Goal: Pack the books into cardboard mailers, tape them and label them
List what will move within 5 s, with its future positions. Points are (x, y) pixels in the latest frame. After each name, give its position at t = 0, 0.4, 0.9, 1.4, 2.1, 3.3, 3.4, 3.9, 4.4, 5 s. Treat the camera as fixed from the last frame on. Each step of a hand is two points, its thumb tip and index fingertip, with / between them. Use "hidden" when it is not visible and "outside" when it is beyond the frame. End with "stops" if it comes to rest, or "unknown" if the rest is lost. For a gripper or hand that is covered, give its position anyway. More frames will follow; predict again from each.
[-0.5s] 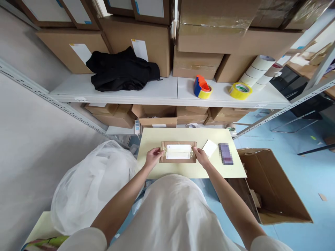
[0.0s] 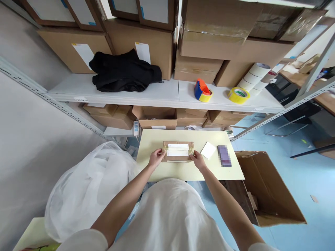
white shipping label: (208, 150) (208, 150) (208, 150) (208, 150) (209, 149) (198, 135) (196, 135) (201, 135) (203, 139) (201, 143)
left hand: (164, 153)/(163, 151) (165, 158)/(163, 151) (186, 153)/(186, 148) (206, 159)/(206, 156) (208, 152)/(210, 148) (213, 143)/(214, 146) (213, 141)/(211, 144) (208, 131)/(206, 133) (211, 132)/(207, 133) (200, 151)/(197, 149)
right hand: (190, 155)/(189, 150) (191, 156)/(192, 150) (205, 157)/(206, 151) (208, 160)/(204, 158) (212, 153)/(210, 155) (212, 147)/(209, 148) (211, 148)/(209, 147) (209, 150)/(209, 153) (217, 140)/(215, 137) (203, 153)/(204, 146)

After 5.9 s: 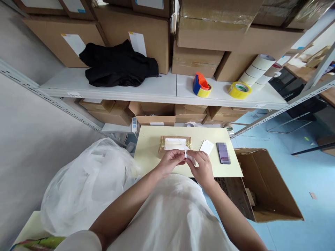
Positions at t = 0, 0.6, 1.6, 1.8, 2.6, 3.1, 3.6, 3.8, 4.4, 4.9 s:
white shipping label: (191, 158) (172, 149) (174, 147) (175, 146) (187, 147) (205, 152) (188, 145) (189, 143) (184, 158) (177, 150)
label backing paper: hidden hidden hidden hidden (168, 139) (155, 108) hidden hidden hidden hidden
left hand: (185, 156)/(183, 158) (181, 160)/(180, 164) (179, 163)/(177, 167) (181, 162)/(179, 167) (161, 134)/(159, 136) (152, 108)/(154, 109) (190, 155)/(187, 146) (186, 153)/(188, 154) (173, 157)/(171, 159) (167, 149)/(166, 149)
right hand: (187, 159)/(185, 154) (182, 164)/(180, 162) (181, 167)/(180, 165) (182, 165)/(181, 163) (201, 152)/(201, 157) (211, 154)/(210, 159) (197, 145)/(196, 150) (193, 148)/(191, 150) (196, 155)/(196, 158) (188, 147)/(189, 151)

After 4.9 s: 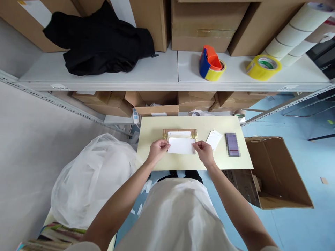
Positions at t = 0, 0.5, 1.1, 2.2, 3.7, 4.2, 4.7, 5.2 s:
small cardboard mailer box: (180, 136) (180, 136) (180, 136) (180, 136) (201, 152) (301, 186) (323, 194) hidden
white shipping label: (182, 146) (180, 138) (179, 139) (180, 138) (202, 152) (304, 187) (330, 195) hidden
left hand: (170, 145)/(169, 145) (169, 137)/(166, 136) (169, 139)/(166, 136) (174, 145)/(175, 135) (186, 147)/(180, 139) (277, 167)/(270, 157) (308, 170)/(288, 153) (206, 168)/(202, 161)
right hand: (193, 143)/(194, 147) (190, 136)/(190, 137) (189, 138)/(190, 138) (178, 150)/(182, 137) (220, 159)/(219, 153) (321, 207)/(317, 205) unknown

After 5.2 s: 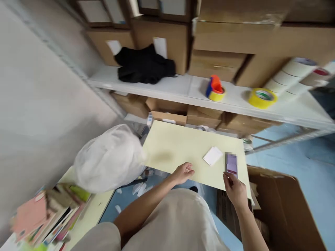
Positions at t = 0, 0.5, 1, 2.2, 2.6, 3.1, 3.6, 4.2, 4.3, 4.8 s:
small pink book: (30, 215) (30, 215) (30, 215) (26, 232) (19, 237) (41, 215) (130, 174) (175, 156) (175, 153) (173, 154)
left hand: (195, 173)/(194, 167) (141, 180)/(142, 176) (115, 194)/(114, 189) (38, 247)/(39, 241) outside/(29, 246) (22, 245)/(42, 234) (116, 189)/(123, 187) (163, 164)/(163, 163) (163, 162)/(163, 162) (162, 157)/(165, 158)
right hand: (225, 177)/(224, 175) (164, 167)/(162, 167) (135, 174)/(132, 175) (57, 222)/(44, 229) (35, 241)/(22, 231) (50, 202)/(63, 192) (139, 159)/(141, 167) (188, 144)/(186, 144) (189, 144)/(187, 144) (184, 148)/(184, 144)

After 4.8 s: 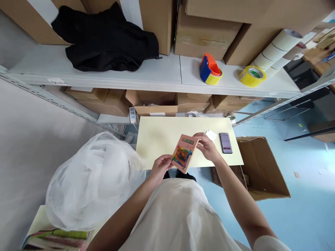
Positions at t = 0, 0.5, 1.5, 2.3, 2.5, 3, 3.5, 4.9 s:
small pink book: (184, 153) (189, 150) (201, 149) (191, 145) (190, 144) (188, 150) (172, 147) (147, 127)
left hand: (172, 160)/(173, 158) (179, 158)/(179, 159) (190, 159)/(190, 156) (183, 156)/(183, 157) (183, 157)/(183, 158) (178, 155)/(176, 150) (164, 152)/(163, 149) (148, 134)/(148, 130)
right hand: (195, 144)/(192, 139) (198, 137)/(193, 132) (212, 137)/(206, 132) (208, 139)/(201, 130) (205, 149)/(202, 129) (198, 152)/(201, 134) (181, 150)/(179, 142) (163, 132)/(164, 128)

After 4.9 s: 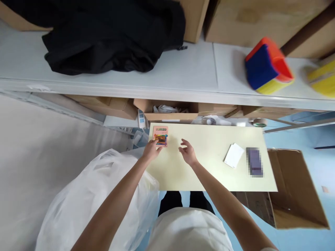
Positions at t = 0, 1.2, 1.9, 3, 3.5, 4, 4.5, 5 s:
orange and blue tape dispenser: (268, 68) (318, 95) (225, 165) (223, 171) stops
white foam wrap sheet: hidden hidden hidden hidden (85, 225) outside outside (182, 215)
left hand: (162, 148)/(162, 142) (312, 123)/(295, 96) (225, 176)/(217, 164) (178, 212)/(171, 204) (99, 244)/(106, 230) outside unknown

